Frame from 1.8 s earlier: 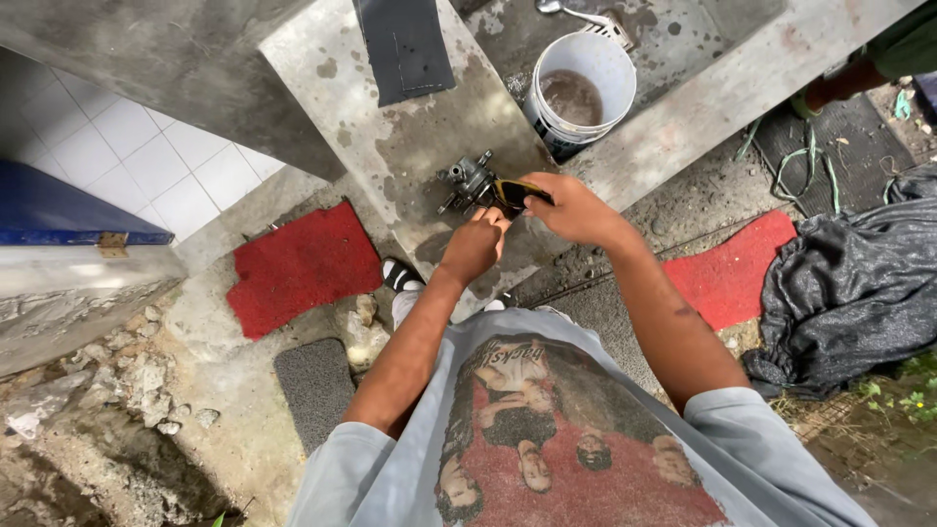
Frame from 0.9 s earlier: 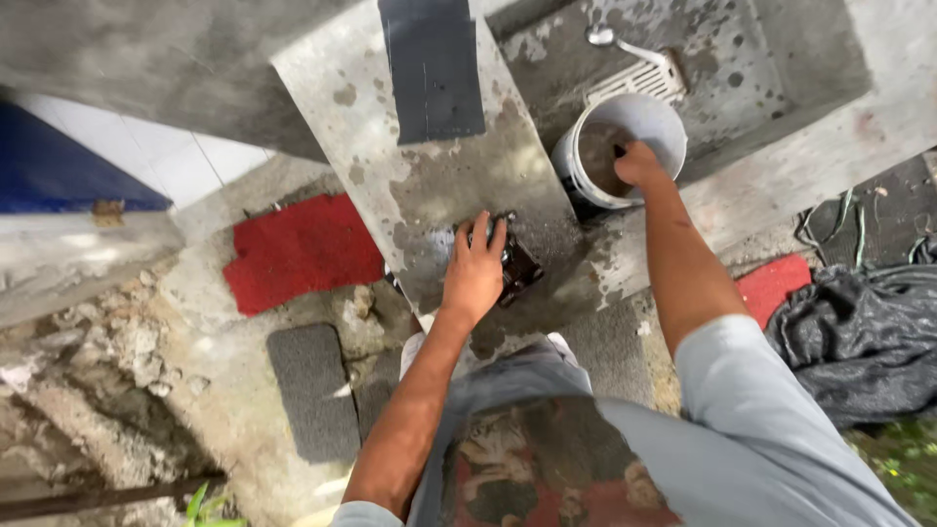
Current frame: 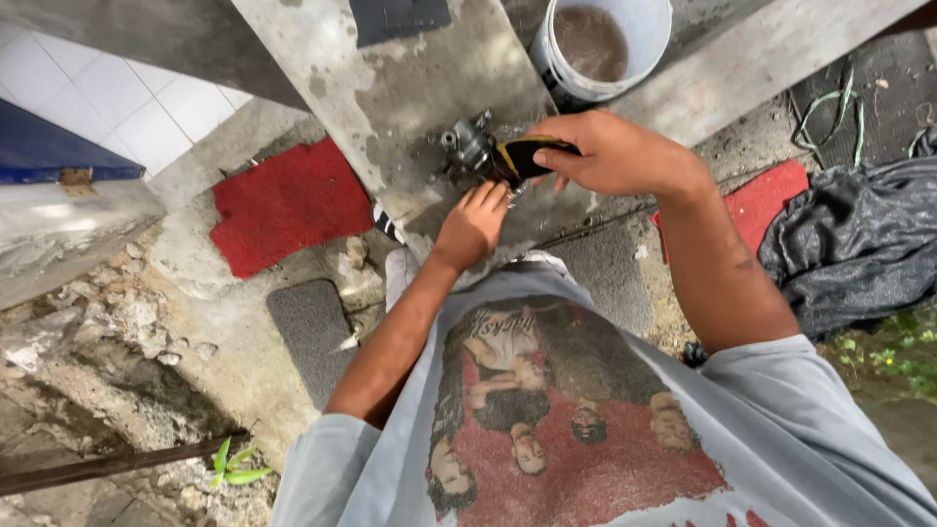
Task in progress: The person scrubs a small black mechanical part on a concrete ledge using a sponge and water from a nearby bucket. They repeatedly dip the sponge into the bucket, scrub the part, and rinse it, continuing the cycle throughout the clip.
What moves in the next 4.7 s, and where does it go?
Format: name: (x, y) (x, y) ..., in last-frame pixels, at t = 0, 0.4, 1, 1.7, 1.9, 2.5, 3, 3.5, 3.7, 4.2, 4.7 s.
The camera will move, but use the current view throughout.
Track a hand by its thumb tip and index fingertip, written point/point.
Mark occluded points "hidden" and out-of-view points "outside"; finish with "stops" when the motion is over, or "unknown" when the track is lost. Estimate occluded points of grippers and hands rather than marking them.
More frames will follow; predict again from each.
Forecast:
black and yellow scrubbing sponge: (530, 155) (518, 177) (507, 177) (509, 182) (500, 193) hidden hidden hidden hidden hidden (514, 183)
left hand: (499, 220)/(507, 193) (494, 213)/(508, 187) (493, 146)/(477, 106) (489, 145)/(477, 113) (489, 148)/(477, 113) (488, 143)/(475, 108) (489, 143)/(475, 108) (489, 144)/(476, 110) (489, 144)/(476, 110) (490, 143)/(483, 116) (488, 143)/(482, 118)
right hand: (538, 160)/(521, 151) (528, 187)/(504, 164) (521, 211)/(500, 182) (527, 220)/(500, 190) (510, 220)/(495, 183) (524, 214)/(491, 176) (542, 200)/(527, 173) (516, 221)/(492, 183) (519, 214)/(493, 181) (537, 213)/(501, 182) (519, 223)/(500, 180)

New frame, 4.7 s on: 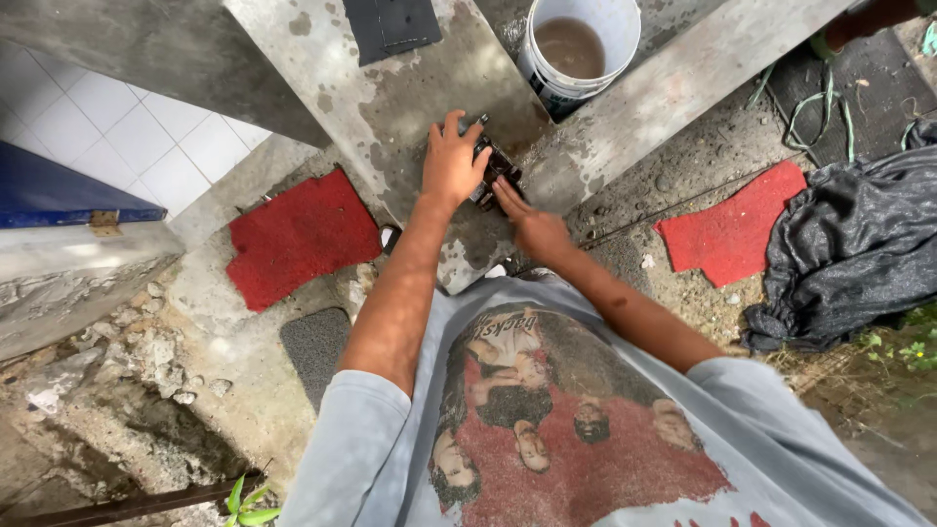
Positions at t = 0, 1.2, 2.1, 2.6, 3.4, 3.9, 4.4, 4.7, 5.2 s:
small black metal mechanical part: (489, 167) (487, 165) (487, 170) (483, 180) (478, 156) stops
black and yellow scrubbing sponge: (512, 187) hidden (537, 185) (575, 46) (561, 100) (509, 164) (527, 173) (561, 179) (593, 140)
left hand: (485, 151)/(478, 128) (484, 149)/(477, 124) (487, 153)/(478, 129) (487, 183)/(470, 134) (495, 212)/(497, 192) (498, 213)/(499, 194) (494, 210)/(492, 200) (503, 216)/(498, 193) (502, 186)/(494, 168)
right hand: (521, 226)/(499, 185) (517, 229)/(496, 189) (542, 202)/(529, 182) (575, 43)/(570, 37) (562, 92)/(553, 91) (514, 166)/(504, 158) (531, 173)/(522, 167) (562, 179)/(557, 176) (594, 138)/(587, 131)

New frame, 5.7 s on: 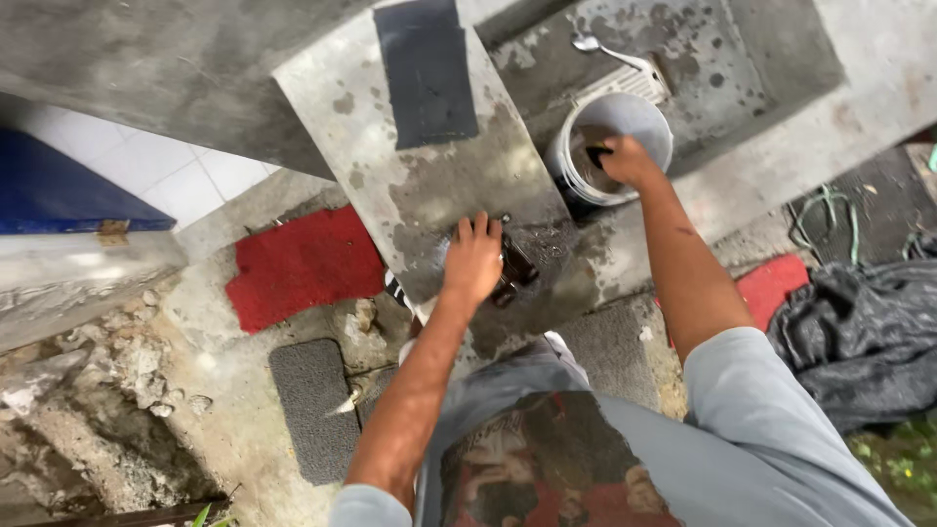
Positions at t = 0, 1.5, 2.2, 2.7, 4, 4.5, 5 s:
small black metal mechanical part: (499, 262) (490, 242) (483, 235) (483, 234) (498, 246) stops
black and yellow scrubbing sponge: (599, 154) (514, 261) (529, 279) (527, 297) (529, 276) (522, 269) (523, 269)
left hand: (491, 256)/(491, 223) (515, 294)/(502, 261) (513, 297)/(518, 265) (509, 299)/(512, 277) (498, 226)/(487, 210) (500, 233)/(485, 212) (498, 246)/(487, 212)
right hand: (590, 150)/(593, 140) (522, 266)/(506, 246) (535, 286)/(522, 267) (535, 306)/(518, 285) (533, 298)/(518, 277) (541, 296)/(516, 269) (542, 293)/(508, 270)

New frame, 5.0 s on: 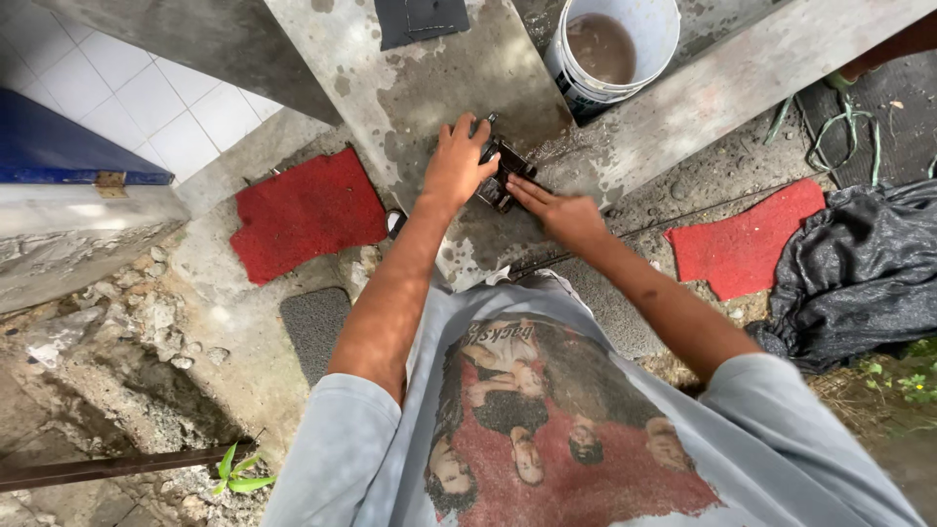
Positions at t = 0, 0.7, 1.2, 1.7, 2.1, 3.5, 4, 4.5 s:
black and yellow scrubbing sponge: (524, 183) (526, 194) (531, 190) (519, 200) (519, 203) (519, 190) (527, 200) (516, 191)
right hand: (545, 208)/(508, 184) (532, 220)/(504, 194) (535, 215)/(498, 191) (525, 223)/(512, 185) (525, 232)/(508, 187) (545, 220)/(506, 184) (541, 228)/(499, 196) (537, 225)/(502, 188)

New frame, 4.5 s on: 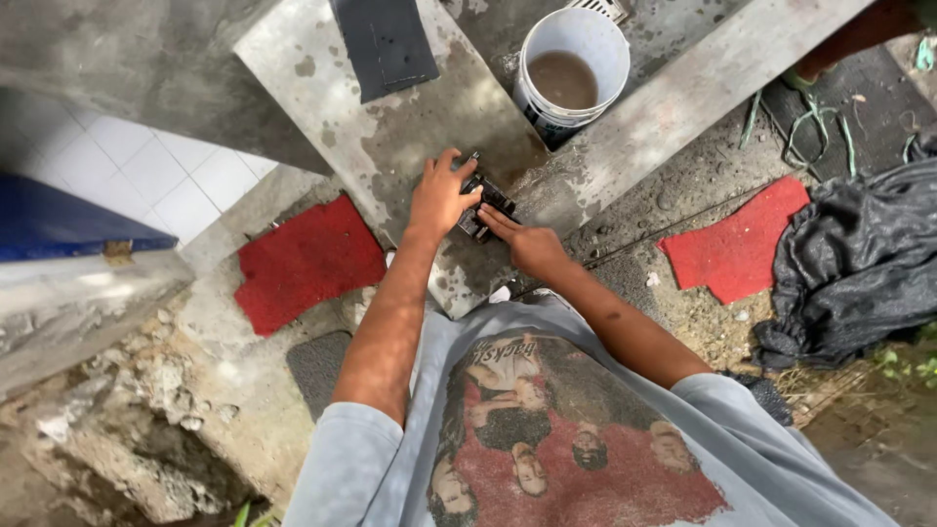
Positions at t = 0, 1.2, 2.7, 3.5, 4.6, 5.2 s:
small black metal mechanical part: (480, 201) (479, 201) (451, 181) (461, 192) (466, 198) (463, 188)
black and yellow scrubbing sponge: (501, 217) (527, 229) (578, 243) hidden (546, 130) (518, 147)
left hand: (478, 196)/(474, 166) (479, 203)/(475, 158) (503, 226)/(490, 207) (455, 154)/(444, 149) (467, 164)/(447, 174) (508, 218)/(468, 162)
right hand: (524, 247)/(487, 215) (547, 257)/(508, 226) (592, 258)/(577, 234) (604, 159)/(576, 136) (542, 124)/(535, 122) (514, 148)/(513, 135)

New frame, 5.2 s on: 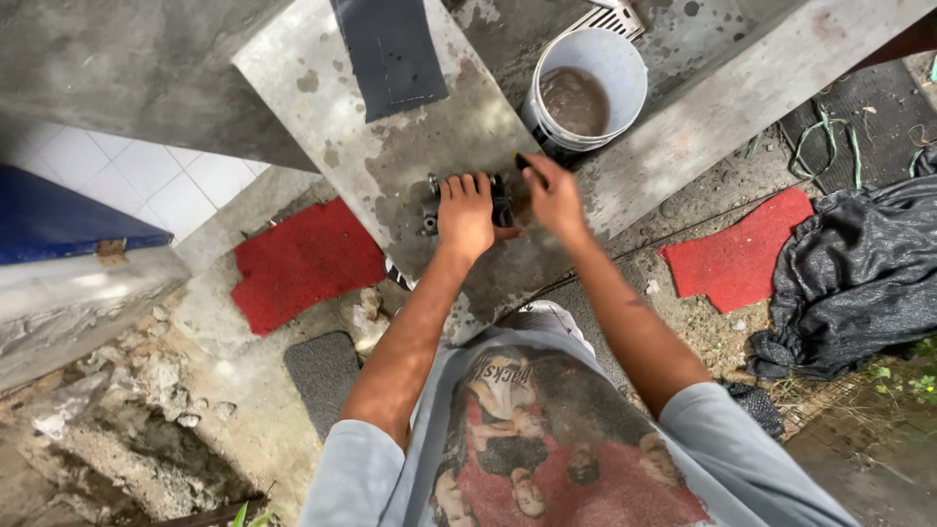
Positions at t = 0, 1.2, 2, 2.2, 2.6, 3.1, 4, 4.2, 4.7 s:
black and yellow scrubbing sponge: (527, 167) (492, 185) (496, 200) (516, 201) (497, 196) (502, 186) (503, 192) (504, 178) (505, 178)
left hand: (514, 237)/(475, 179) (483, 215)/(476, 186) (490, 221)/(474, 186) (517, 237)/(479, 183) (488, 213)/(478, 178) stops
right hand: (523, 169)/(522, 155) (499, 209)/(495, 177) (505, 221)/(505, 186) (527, 216)/(529, 188) (502, 215)/(500, 185) stops

